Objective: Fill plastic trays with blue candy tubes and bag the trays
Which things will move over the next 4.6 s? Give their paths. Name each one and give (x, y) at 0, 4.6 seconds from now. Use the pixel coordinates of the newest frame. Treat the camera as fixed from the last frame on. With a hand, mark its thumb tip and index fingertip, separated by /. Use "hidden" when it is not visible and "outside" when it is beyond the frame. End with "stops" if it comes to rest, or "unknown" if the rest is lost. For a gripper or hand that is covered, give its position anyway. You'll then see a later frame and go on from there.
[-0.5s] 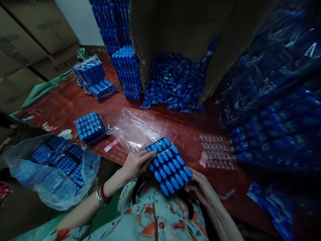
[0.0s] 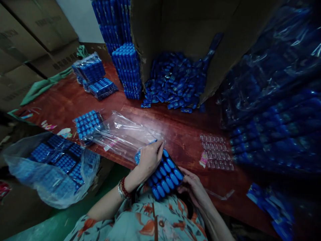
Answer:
stack of trays with blue candy tubes: (164, 174) (159, 168)
clear plastic bag: (125, 137) (151, 128)
left hand: (162, 144)/(165, 142) (139, 143)/(137, 136)

